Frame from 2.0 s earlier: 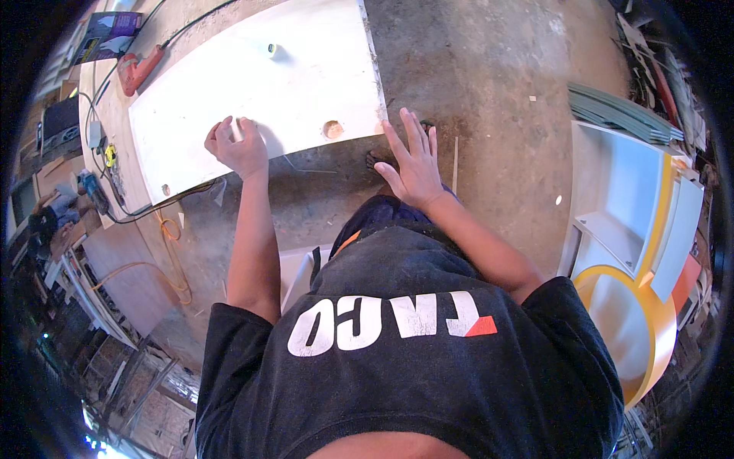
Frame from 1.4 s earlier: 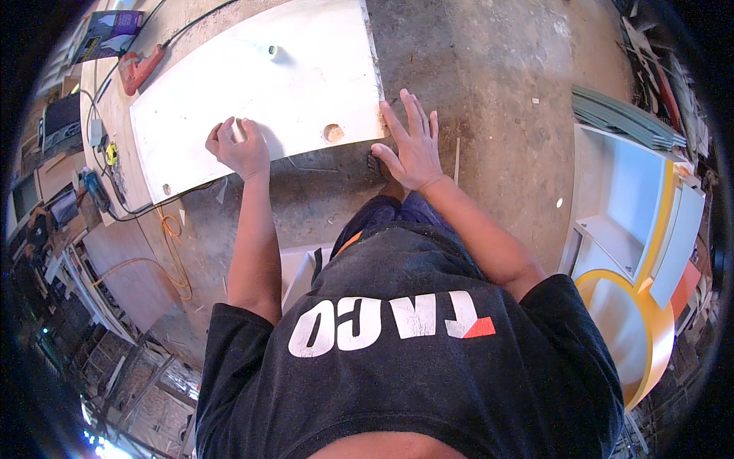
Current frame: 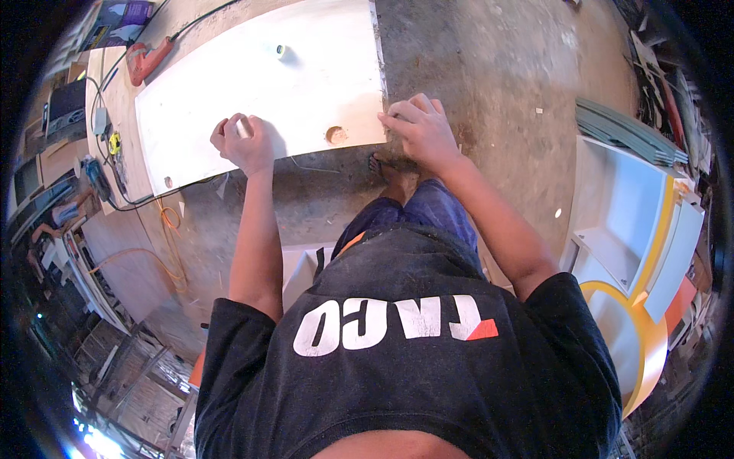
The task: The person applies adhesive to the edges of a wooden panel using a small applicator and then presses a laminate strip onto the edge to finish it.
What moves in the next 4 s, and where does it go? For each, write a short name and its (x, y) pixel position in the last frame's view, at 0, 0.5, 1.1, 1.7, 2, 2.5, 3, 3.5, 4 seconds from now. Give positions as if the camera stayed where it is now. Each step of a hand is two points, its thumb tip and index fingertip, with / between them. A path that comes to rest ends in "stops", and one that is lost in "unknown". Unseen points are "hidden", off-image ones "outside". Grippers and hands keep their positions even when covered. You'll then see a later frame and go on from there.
small white glue bottle with long nozzle: (281, 50) (281, 50) (281, 50) (281, 50) (281, 50) (281, 50) (281, 50) (384, 52) (447, 132)
left hand: (250, 120)/(240, 117) (250, 120)/(239, 117) (251, 120)/(239, 117) (250, 122)/(239, 118) (251, 121)/(240, 116) (250, 120)/(239, 117) (232, 172)/(215, 173) (345, 258)/(332, 265) (372, 236)/(363, 240)
right hand: (402, 130)/(383, 118) (385, 146)/(384, 129) (393, 110)/(393, 107) (363, 136)/(388, 98) (374, 130)/(400, 92) (376, 132)/(394, 97) (315, 55)/(314, 36) (375, 63)/(380, 56) (451, 135)/(459, 126)

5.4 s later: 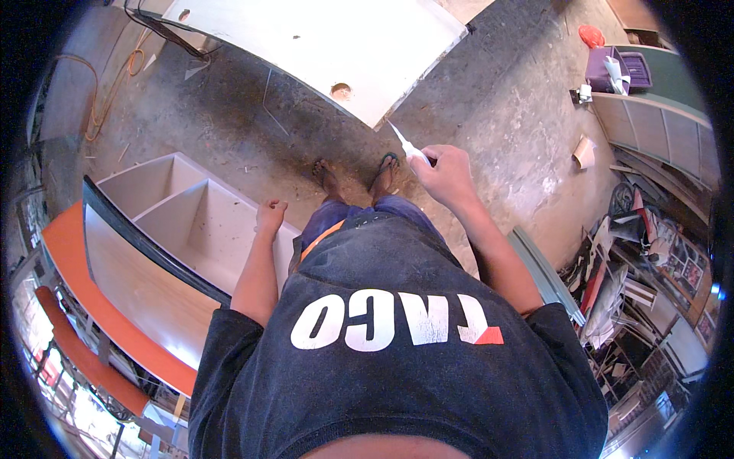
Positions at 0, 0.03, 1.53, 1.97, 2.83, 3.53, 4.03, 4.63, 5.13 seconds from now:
small white glue bottle with long nozzle: (414, 155) (414, 155) (410, 161) (410, 161) (427, 136) (427, 138) (428, 136) (441, 121) (442, 116)
right hand: (413, 159)/(424, 165) (413, 159)/(424, 166) (407, 166)/(416, 165) (408, 164)/(417, 164) (423, 140)/(432, 145) (423, 140)/(432, 146) (426, 139)/(436, 147) (438, 125)/(444, 136) (439, 118)/(445, 131)

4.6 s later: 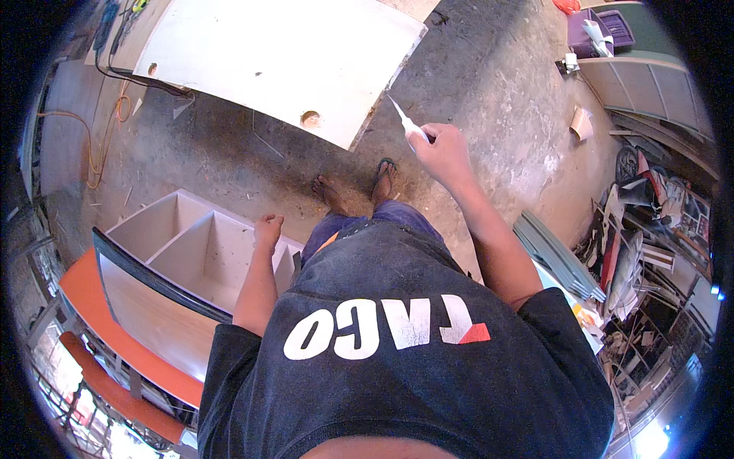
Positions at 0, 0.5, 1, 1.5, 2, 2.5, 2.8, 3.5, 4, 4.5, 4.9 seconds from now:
small white glue bottle with long nozzle: (413, 130) (413, 124) (418, 123) (421, 118) (421, 113) (427, 112) (442, 77) outside outside stops
left hand: (282, 217)/(273, 216) (282, 217)/(274, 217) (281, 215)/(273, 214) (279, 218)/(270, 216) (290, 226)/(280, 225) (293, 220)/(282, 219) (291, 220)/(281, 220) (319, 270)/(310, 273) (311, 259)/(300, 258) (313, 259)/(303, 260) (301, 248)/(292, 248)
right hand: (411, 134)/(421, 143) (412, 126)/(421, 137) (415, 127)/(426, 137) (414, 122)/(420, 122) (414, 117)/(420, 117) (421, 117)/(428, 121) (434, 85)/(434, 86) outside outside outside (407, 8)/(409, 7)

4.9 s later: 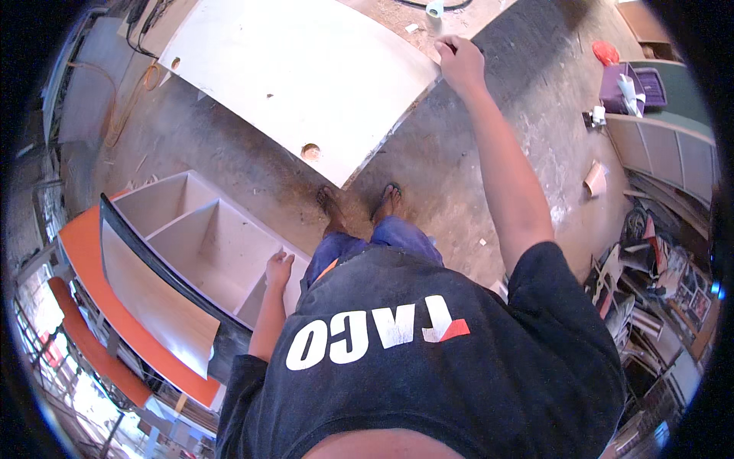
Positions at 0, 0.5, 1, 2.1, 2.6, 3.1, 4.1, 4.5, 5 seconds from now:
small white glue bottle with long nozzle: (435, 10) (435, 10) (435, 10) (435, 10) (435, 10) (435, 10) (449, 152) (431, 172) (427, 170)
left hand: (292, 255)/(284, 253) (274, 226)/(269, 224) (273, 240)/(268, 239) (276, 238)/(270, 235) (273, 235)/(269, 233) (273, 233)/(269, 230) (322, 235)/(316, 236) (313, 237)/(306, 236) (313, 241)/(306, 240)
right hand: (437, 45)/(439, 45) (406, 138)/(406, 135) (405, 132)/(408, 130) (407, 133)/(409, 127) (406, 131)/(409, 125) (417, 120)/(424, 111) (451, 157)/(452, 153) (432, 177)/(440, 177) (429, 171)/(436, 172)

